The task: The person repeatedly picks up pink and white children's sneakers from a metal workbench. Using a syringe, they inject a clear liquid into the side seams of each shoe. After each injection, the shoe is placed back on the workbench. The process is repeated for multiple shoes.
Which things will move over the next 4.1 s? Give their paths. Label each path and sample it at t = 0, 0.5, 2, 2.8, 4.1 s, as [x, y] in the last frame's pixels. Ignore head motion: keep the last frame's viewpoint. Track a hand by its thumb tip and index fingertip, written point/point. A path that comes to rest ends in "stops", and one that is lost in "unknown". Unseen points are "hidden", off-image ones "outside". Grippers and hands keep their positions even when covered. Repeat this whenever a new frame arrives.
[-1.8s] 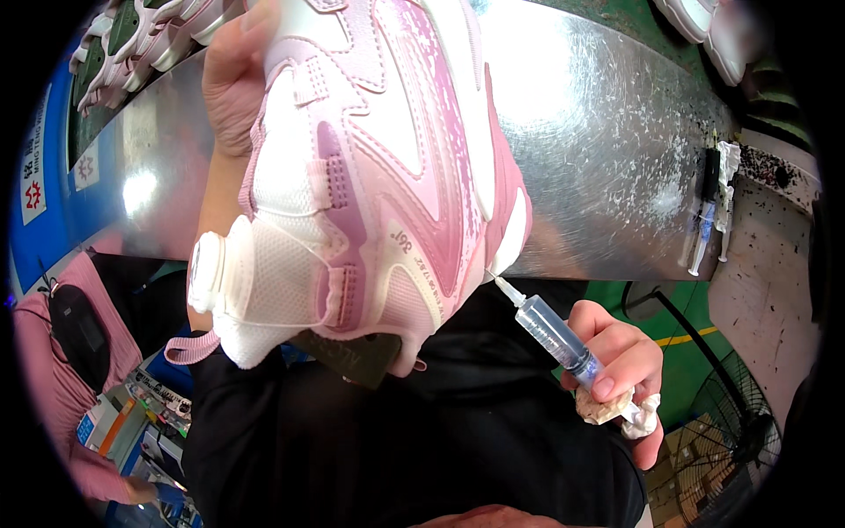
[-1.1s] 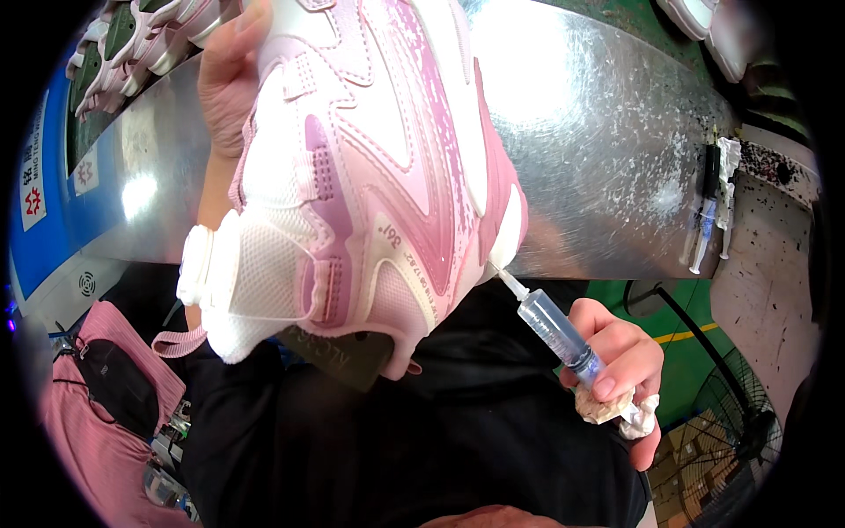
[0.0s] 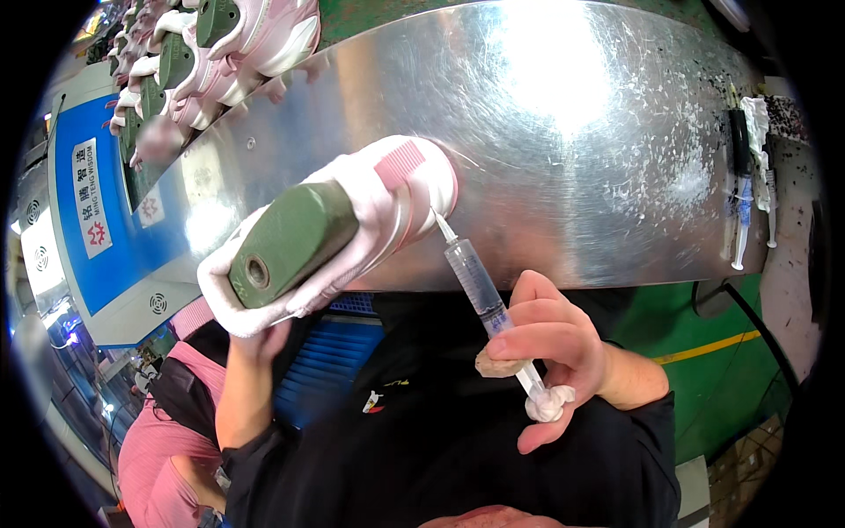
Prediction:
clear syringe with padded plunger: [486, 301] [482, 321] [602, 444] [568, 407] [678, 185]
pink and white sneaker: [330, 231] [361, 246] [435, 241] [420, 216] outside
left hand: [276, 294]/[261, 245] [354, 364]/[377, 289] [534, 331]/[577, 298] [526, 318]/[592, 281] [419, 8]/outside
right hand: [521, 451]/[494, 346] [509, 486]/[479, 371] outside/[552, 487] [504, 459]/[522, 441] [589, 295]/[666, 212]

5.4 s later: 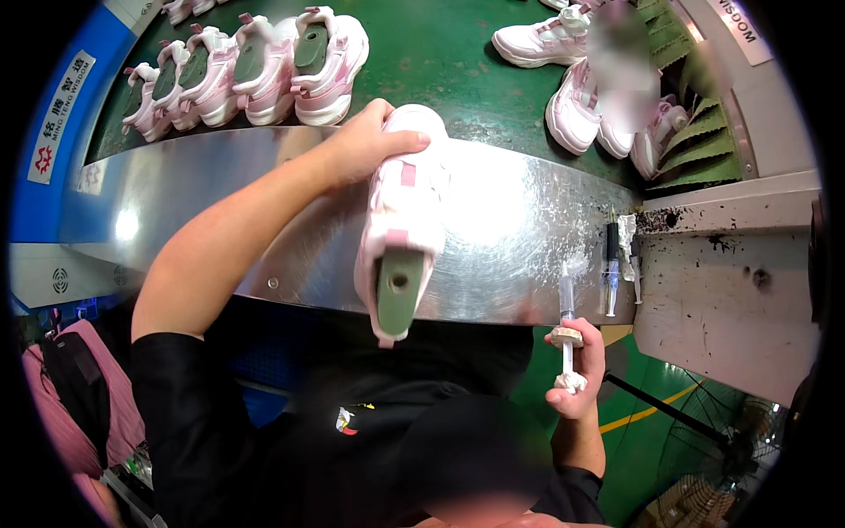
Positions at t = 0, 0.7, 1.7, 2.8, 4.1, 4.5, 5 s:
clear syringe with padded plunger: [566, 314] [532, 260] [524, 257] [506, 335] [504, 347] [492, 348] [461, 320]
pink and white sneaker: [403, 218] [445, 273] [424, 267] [363, 259] [349, 271] [315, 270] [281, 286]
left hand: [421, 139]/[402, 120] [385, 236]/[414, 141] [371, 197]/[395, 123] [343, 137]/[377, 127] [335, 127]/[383, 126] [319, 137]/[354, 151] [309, 291]/[291, 237]
right hand: [546, 400]/[568, 318] [699, 383]/[587, 286] [658, 380]/[562, 281] [599, 425]/[527, 357] [593, 420]/[527, 366] [562, 430]/[510, 371] [504, 417]/[474, 342]

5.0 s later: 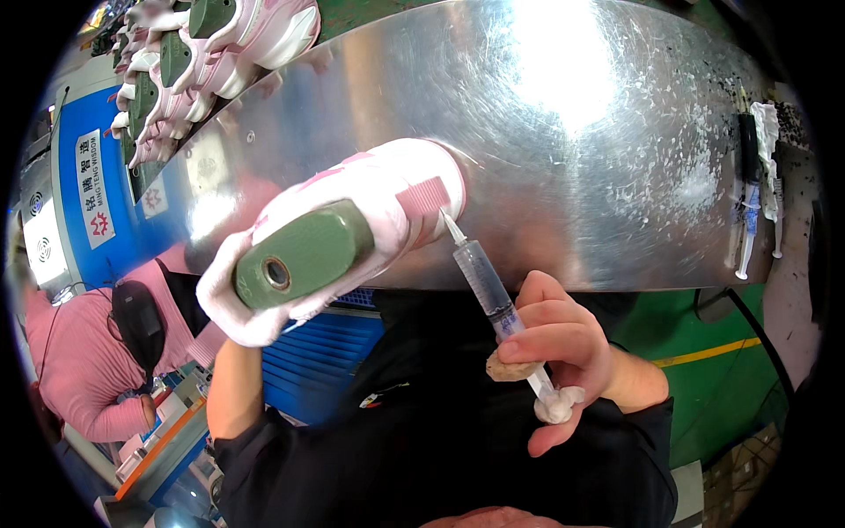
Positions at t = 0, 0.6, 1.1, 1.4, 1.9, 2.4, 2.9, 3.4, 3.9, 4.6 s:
clear syringe with padded plunger: [494, 301] [485, 323] [491, 404] [529, 454] [580, 484] [600, 466] [580, 437] [655, 448] [673, 274] [702, 247]
pink and white sneaker: [330, 238] [370, 249] [363, 249] [387, 256] [423, 254] [437, 258] [404, 234] [389, 240] outside hidden
left hand: [291, 284]/[254, 228] [359, 354]/[366, 278] [383, 374]/[437, 304] [432, 374]/[475, 328] [494, 365]/[541, 335] [535, 343]/[579, 316] [522, 346]/[601, 311] [505, 340]/[567, 296] [419, 74]/[426, 30] outside
right hand: [531, 456]/[502, 348] [504, 486]/[481, 376] outside/[487, 460] outside/[511, 506] outside outside/[544, 506] [494, 479]/[521, 467] [532, 493]/[600, 483] [674, 339]/[658, 291] [703, 319]/[708, 314]

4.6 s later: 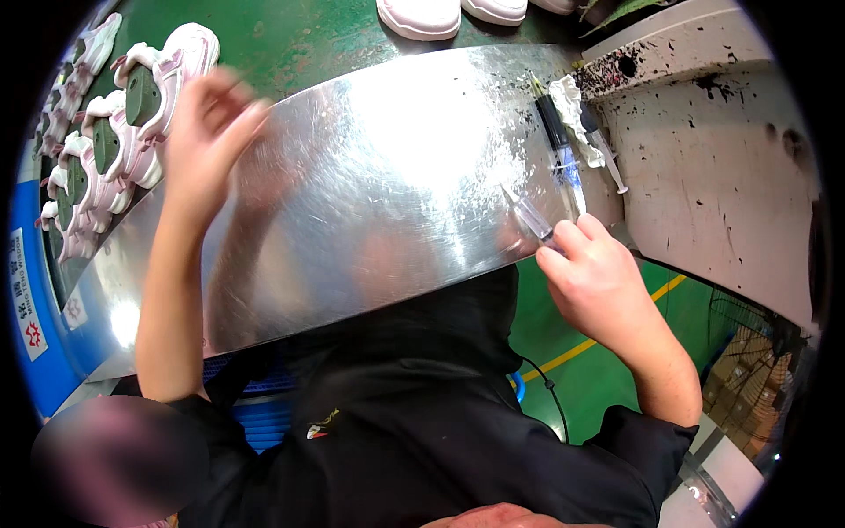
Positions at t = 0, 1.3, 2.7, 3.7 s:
clear syringe with padded plunger: [533, 219] [536, 226] [242, 327] [284, 308]
pink and white sneaker: [169, 77] [241, 234] [106, 363] [132, 329]
left hand: [256, 107]/[238, 84] [168, 200]/[171, 171] [182, 341]/[157, 208] [156, 307]/[164, 181]
right hand: [562, 274]/[561, 267] [523, 327]/[530, 229] outside/[201, 420] outside/[275, 400]

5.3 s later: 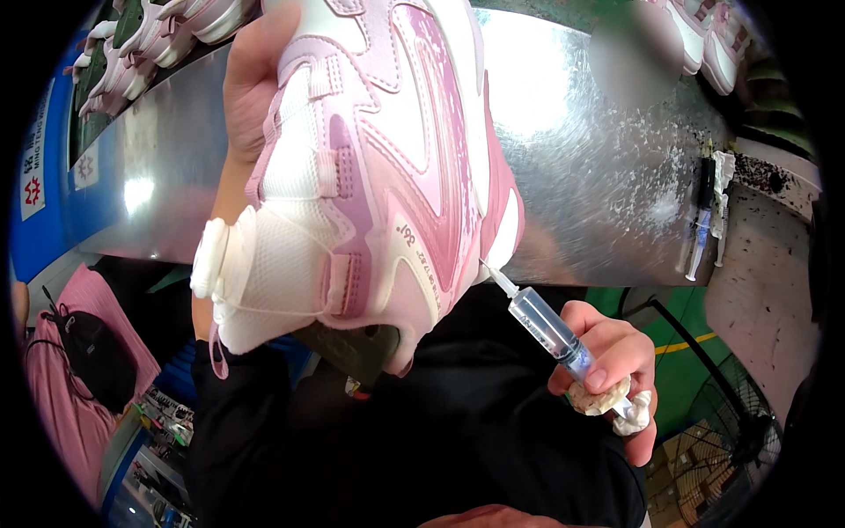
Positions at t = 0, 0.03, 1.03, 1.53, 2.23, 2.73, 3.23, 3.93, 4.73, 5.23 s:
clear syringe with padded plunger: [556, 335] [555, 335] [559, 328] [547, 324] [495, 287] [495, 309] [525, 400] [601, 434] [573, 396] [662, 269]
pink and white sneaker: hidden hidden hidden [366, 185] [306, 226] [344, 236] [353, 243] [438, 247] [470, 208] [341, 221]
right hand: [645, 467]/[582, 383] [646, 464]/[583, 383] [653, 449]/[592, 370] [613, 453]/[563, 369] [537, 437]/[509, 329] [531, 467]/[496, 356] outside/[534, 449] outside/[577, 483] [505, 454]/[533, 433] [566, 351]/[643, 292]

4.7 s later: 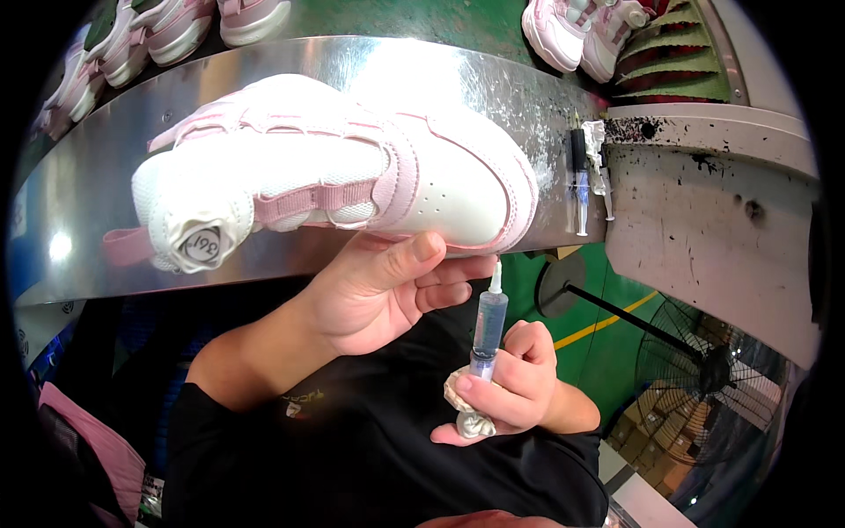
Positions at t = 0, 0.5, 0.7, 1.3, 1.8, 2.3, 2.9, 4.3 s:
clear syringe with padded plunger: [486, 343] [539, 218] [526, 183] [524, 186] [536, 201] [550, 230] [554, 226] [461, 165]
pink and white sneaker: [343, 172] [251, 214] [250, 168] outside stops
pink and white sneaker: [253, 18] [253, 18] [253, 18] [253, 18] outside [265, 120] [211, 147] [150, 155]
left hand: [425, 235]/[473, 216] [271, 338]/[297, 268] [227, 297]/[233, 226] [481, 31]/[453, 30] outside [202, 198]/[154, 93] [256, 67]/outside [221, 155]/[264, 30]
right hand: [443, 419]/[457, 381] [471, 313]/[525, 240] [466, 270]/[515, 196] [466, 269]/[514, 196] [493, 300]/[526, 212] [527, 313]/[547, 234] [625, 388]/[574, 241] [682, 386]/[550, 227]

